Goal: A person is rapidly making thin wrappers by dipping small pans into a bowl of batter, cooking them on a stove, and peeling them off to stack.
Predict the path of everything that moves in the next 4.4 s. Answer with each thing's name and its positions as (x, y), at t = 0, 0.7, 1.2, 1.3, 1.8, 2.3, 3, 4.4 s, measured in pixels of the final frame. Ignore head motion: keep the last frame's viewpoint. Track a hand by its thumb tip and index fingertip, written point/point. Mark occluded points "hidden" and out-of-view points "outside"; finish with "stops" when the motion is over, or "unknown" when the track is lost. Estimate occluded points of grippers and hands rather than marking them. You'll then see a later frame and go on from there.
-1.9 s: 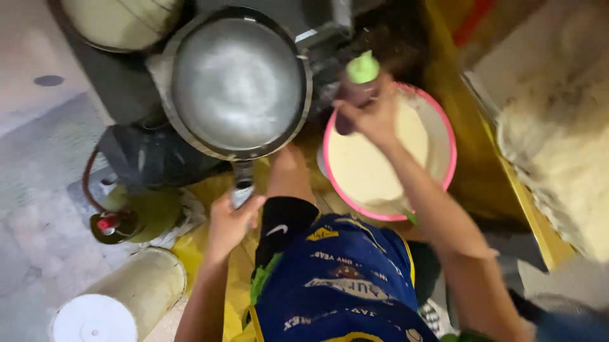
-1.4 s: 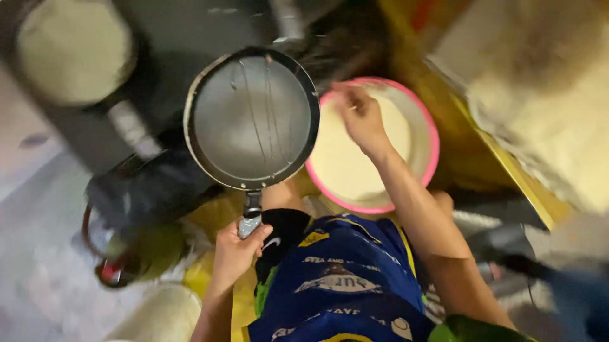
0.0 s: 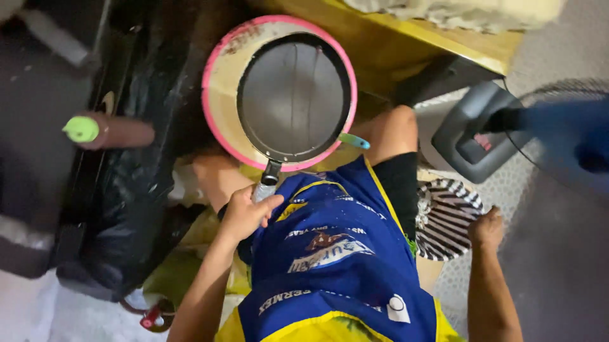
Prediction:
small black pan with wrapped handle: (294, 99) (234, 115) (243, 100) (247, 103) (210, 103) (223, 79) (275, 110) (286, 103)
ladle with green handle: (348, 139) (335, 103) (337, 110) (323, 110) (278, 75) (273, 120) (317, 92) (289, 100)
left hand: (282, 200)/(268, 209) (243, 185)/(232, 202) (242, 164)/(237, 175) (244, 160)/(244, 174) (221, 160)/(239, 176) (269, 169)/(272, 173) (270, 167)/(267, 180) (290, 189)/(287, 197)
right hand: (481, 216)/(486, 213) (366, 114)/(364, 110) (404, 129)/(394, 103) (393, 133)/(381, 109) (365, 110)/(342, 85) (368, 144)/(343, 123) (376, 126)/(373, 102) (377, 124)/(354, 106)

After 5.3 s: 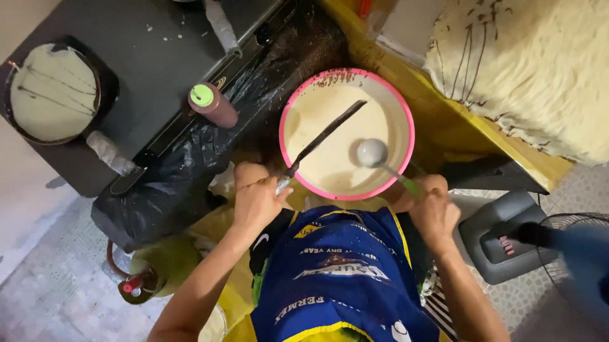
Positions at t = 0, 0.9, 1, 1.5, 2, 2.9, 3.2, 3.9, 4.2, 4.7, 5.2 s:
small black pan with wrapped handle: (333, 127) (292, 138) (290, 126) outside outside outside stops
ladle with green handle: (391, 171) (374, 185) stops
thin wrapper with brown stripes: hidden outside outside outside outside outside outside outside (444, 10) (458, 6) (488, 23)
thin wrapper with brown stripes: hidden (294, 139) (292, 127) outside outside stops
left hand: (290, 193)/(273, 190) (292, 211)/(290, 216) (288, 198)/(289, 201) (223, 15)/(239, 31) (211, 15)/(233, 31) (326, 181)/(315, 194) (349, 180)/(330, 186) (392, 26)/(382, 39) (421, 1)/outside (430, 9)/outside outside
right hand: (416, 199)/(426, 194) (291, 56)/(287, 48) (233, 11)/(231, 24) outside (483, 78)/(481, 88) outside outside (422, 9)/(410, 43) (440, 8)/outside (466, 6)/outside (526, 7)/(531, 3)

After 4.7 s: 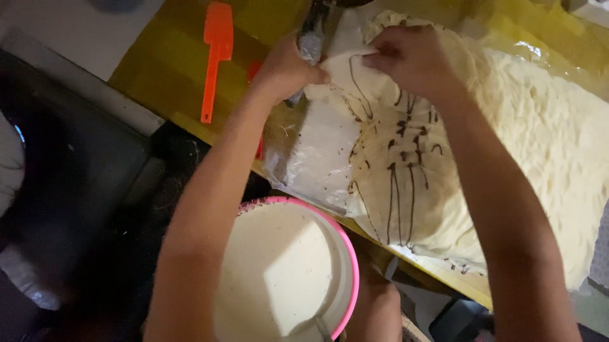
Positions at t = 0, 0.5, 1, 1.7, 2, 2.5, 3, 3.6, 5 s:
small black pan with wrapped handle: (322, 5) (312, 10) (300, 17) outside outside outside outside outside (200, 281)
sauce squeeze bottle with green cap: outside outside outside outside outside outside outside hidden (55, 336)
ladle with green handle: (324, 331) (324, 331) (324, 331) (324, 331) (324, 331) (324, 331) (324, 331) hidden (277, 281)
thin wrapper with brown stripes: (356, 84) (404, 82) (400, 64) hidden hidden hidden hidden hidden hidden
left hand: (324, 81)/(318, 43) (390, 42)/(382, 21) (329, 131)/(322, 130) outside outside outside outside outside (211, 330)/(216, 333)
right hand: (369, 64)/(375, 48) (448, 45)/(454, 36) (451, 109)/(458, 88) (84, 330)/(68, 276) outside/(116, 300) outside/(277, 293) outside/(245, 306) (152, 307)/(144, 252) (359, 331)/(338, 316)

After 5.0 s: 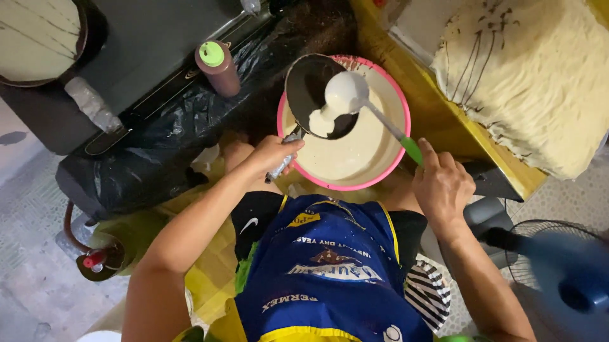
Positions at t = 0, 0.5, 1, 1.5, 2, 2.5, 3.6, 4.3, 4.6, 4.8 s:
small black pan with wrapped handle: (322, 97) (320, 100) (362, 126) (372, 119) (357, 115) (354, 118) (304, 72) (15, 50) (44, 59) (44, 59)
small black pan with wrapped handle: (34, 36) (34, 36) (34, 36) (34, 36) (34, 36) (34, 36) (47, 42) (282, 11) (431, 58) (592, 23)
ladle with green handle: (379, 116) (374, 114) (397, 124) (419, 120) (424, 127) (384, 175) hidden (387, 187) stops
thin wrapper with brown stripes: (34, 36) (34, 36) (34, 36) (34, 36) (34, 36) (34, 36) outside (251, 4) (446, 44) outside
left hand: (302, 143)/(294, 157) (318, 173)/(315, 181) (339, 156)/(327, 171) (340, 185)/(326, 190) (326, 177)/(315, 179) (280, 151)/(279, 157) (272, 168)/(265, 166) (74, 107)/(103, 114) (139, 150)/(98, 125) (185, 185)/(173, 175)
right hand: (425, 167)/(425, 139) (435, 168)/(429, 139) (429, 174)/(435, 151) (442, 175)/(455, 154) (444, 182)/(459, 164) (394, 189)/(397, 176) (67, 100)/(74, 110) (345, 104)/(322, 103) (454, 153)/(434, 140) (525, 120)/(525, 116)

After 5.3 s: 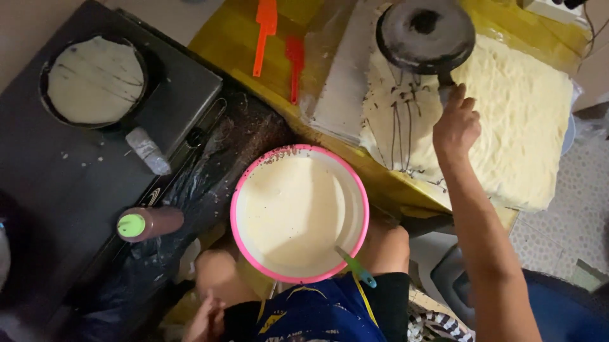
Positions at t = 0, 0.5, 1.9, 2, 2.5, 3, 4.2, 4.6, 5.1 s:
small black pan with wrapped handle: (425, 34) (195, 108) (280, 242) (277, 243) (111, 247) (60, 308) (255, 216) (230, 217) (242, 205)
sauce squeeze bottle with green cap: (150, 223) (150, 223) (335, 263) (341, 238) (249, 193) (136, 208) stops
ladle with green handle: (348, 259) (348, 259) (348, 259) (348, 259) (348, 259) hidden (321, 235) (288, 235) (271, 255)
thin wrapper with brown stripes: (404, 76) (346, 59) hidden hidden hidden hidden hidden hidden hidden
left hand: (211, 291)/(225, 305) (273, 248)/(252, 219) (292, 301)/(284, 313) (290, 302)/(281, 312) (202, 317)/(198, 320) outside (245, 260)/(239, 269) (232, 258)/(234, 271) (266, 269)/(268, 274)
right hand: (452, 110)/(463, 85) (274, 190)/(273, 197) (328, 272)/(333, 241) (327, 255)/(339, 226) (233, 215)/(254, 179) (200, 231)/(202, 193) (381, 251)/(376, 232) (362, 252)/(348, 231) (363, 275)/(342, 252)

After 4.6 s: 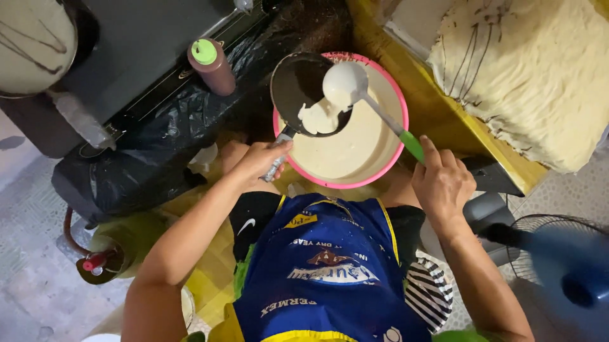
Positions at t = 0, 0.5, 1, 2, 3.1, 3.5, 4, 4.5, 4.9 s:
small black pan with wrapped handle: (310, 95) (316, 94) (353, 121) (364, 112) (333, 116) (291, 91) outside outside outside
ladle with green handle: (379, 112) (371, 117) (391, 118) (425, 144) (367, 172) (377, 180) stops
left hand: (292, 143)/(285, 159) (312, 169)/(310, 177) (330, 151)/(319, 167) (324, 185)/(321, 188) (291, 164)/(271, 166) (288, 164)/(286, 169) (267, 62)/(270, 82) outside (245, 21)/(287, 51)
right hand: (428, 162)/(424, 135) (434, 172)/(425, 143) (424, 172)/(428, 147) (474, 200)/(476, 173) (373, 182)/(373, 174) (344, 86)/(341, 72) outside (438, 86)/(420, 83) (504, 84)/(510, 84)

